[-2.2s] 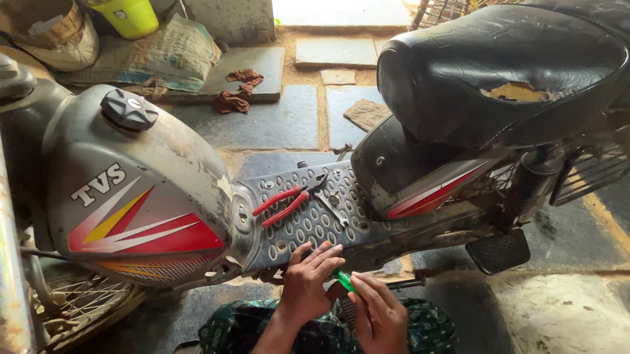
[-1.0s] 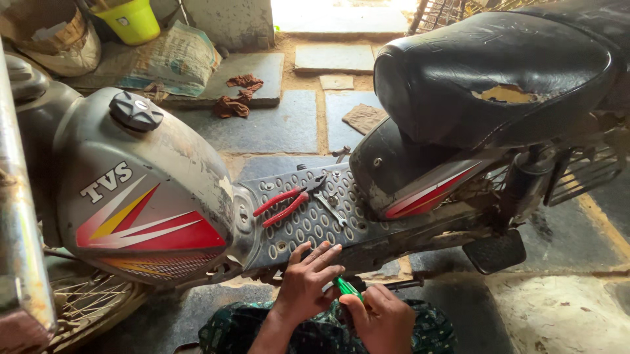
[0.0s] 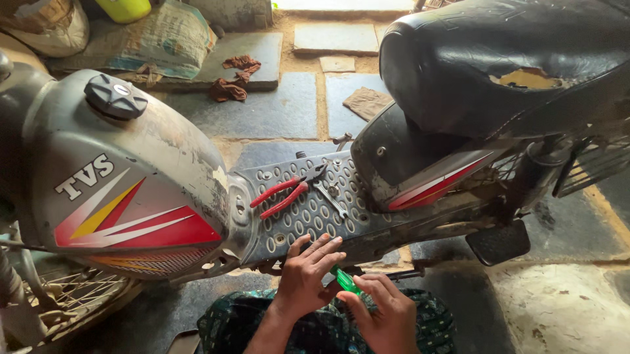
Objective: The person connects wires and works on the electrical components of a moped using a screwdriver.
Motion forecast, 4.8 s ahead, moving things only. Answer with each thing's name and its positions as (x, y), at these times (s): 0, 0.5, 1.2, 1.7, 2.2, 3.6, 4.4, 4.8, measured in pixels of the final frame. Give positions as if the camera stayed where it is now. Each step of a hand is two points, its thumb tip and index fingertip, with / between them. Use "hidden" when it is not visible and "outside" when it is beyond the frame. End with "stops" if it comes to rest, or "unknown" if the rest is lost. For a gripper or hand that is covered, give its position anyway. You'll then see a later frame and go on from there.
right hand: (340, 294)/(355, 279) (347, 281)/(369, 300) (348, 301)/(335, 280) (338, 293)/(361, 290) (345, 284)/(359, 295) (345, 281)/(357, 287) (351, 291)/(360, 267) (348, 296)/(341, 274)

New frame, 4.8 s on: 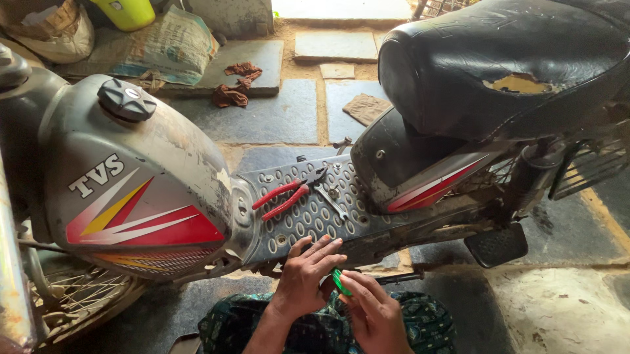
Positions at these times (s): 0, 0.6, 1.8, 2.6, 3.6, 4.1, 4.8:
green-handled screwdriver: (341, 281) (345, 276) (345, 278) (346, 276) (348, 278) (347, 281) (332, 263)
right hand: (348, 296)/(341, 274) (337, 288)/(357, 280) (350, 291)/(349, 274) (347, 289)/(355, 275) (342, 293)/(358, 280) (338, 293)/(345, 268) (333, 279)/(337, 267)

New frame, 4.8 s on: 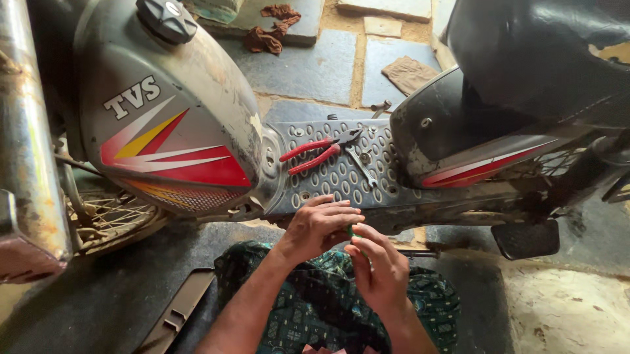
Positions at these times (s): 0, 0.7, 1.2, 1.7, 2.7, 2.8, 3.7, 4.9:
green-handled screwdriver: (351, 231) (353, 225) (352, 223) (350, 222) (356, 223) (356, 224) (353, 227) (375, 225)
left hand: (350, 238)/(360, 217) (347, 231)/(355, 209) (346, 226)/(358, 204) (350, 225)/(356, 206) (355, 229)/(355, 213) (353, 230)/(355, 211) (353, 229)/(356, 212) (361, 235)/(369, 214)
right hand: (350, 246)/(357, 236) (348, 227)/(355, 212) (337, 226)/(356, 213) (349, 228)/(351, 210) (358, 229)/(361, 210) (354, 228)/(359, 213) (352, 234)/(349, 218) (368, 223)/(380, 216)

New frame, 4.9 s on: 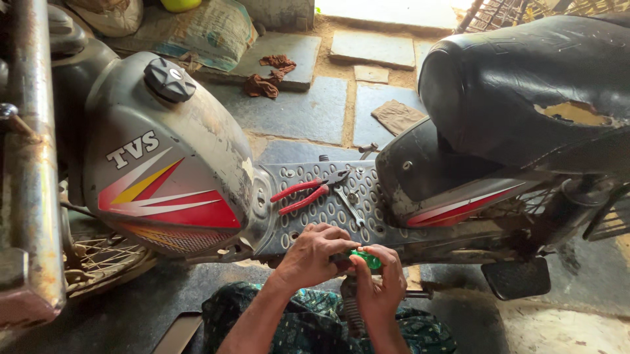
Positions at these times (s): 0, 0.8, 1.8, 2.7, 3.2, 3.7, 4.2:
left hand: (351, 268)/(358, 247) (348, 265)/(354, 253) (400, 302)/(391, 282) (370, 246)/(367, 237) (357, 266)/(361, 251) (350, 263)/(362, 249) (349, 260)/(359, 251)
right hand: (357, 256)/(368, 249) (356, 255)/(366, 239) (360, 263)/(368, 253) (371, 251)/(374, 241) (362, 252)/(375, 247) (376, 259)/(386, 241) (382, 255)/(384, 238)

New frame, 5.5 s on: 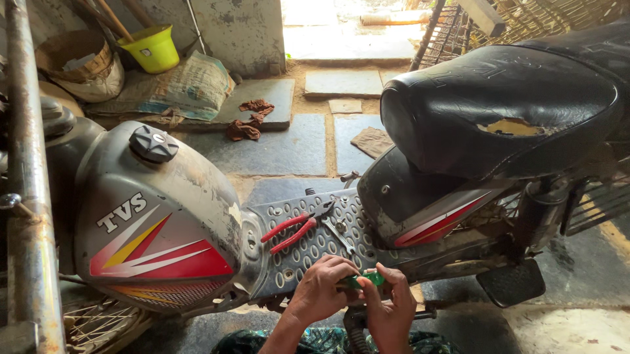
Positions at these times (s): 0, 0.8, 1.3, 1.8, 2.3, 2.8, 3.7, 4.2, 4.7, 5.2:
left hand: (358, 295)/(354, 275) (347, 288)/(355, 274) (350, 292)/(360, 276) (351, 290)/(359, 274) (357, 294)/(358, 275) stops
right hand: (363, 280)/(378, 265) (365, 282)/(380, 266) (370, 283)/(377, 262) (367, 286)/(374, 260) (356, 286)/(363, 270) (362, 288)/(367, 265) (358, 285)/(369, 272) stops

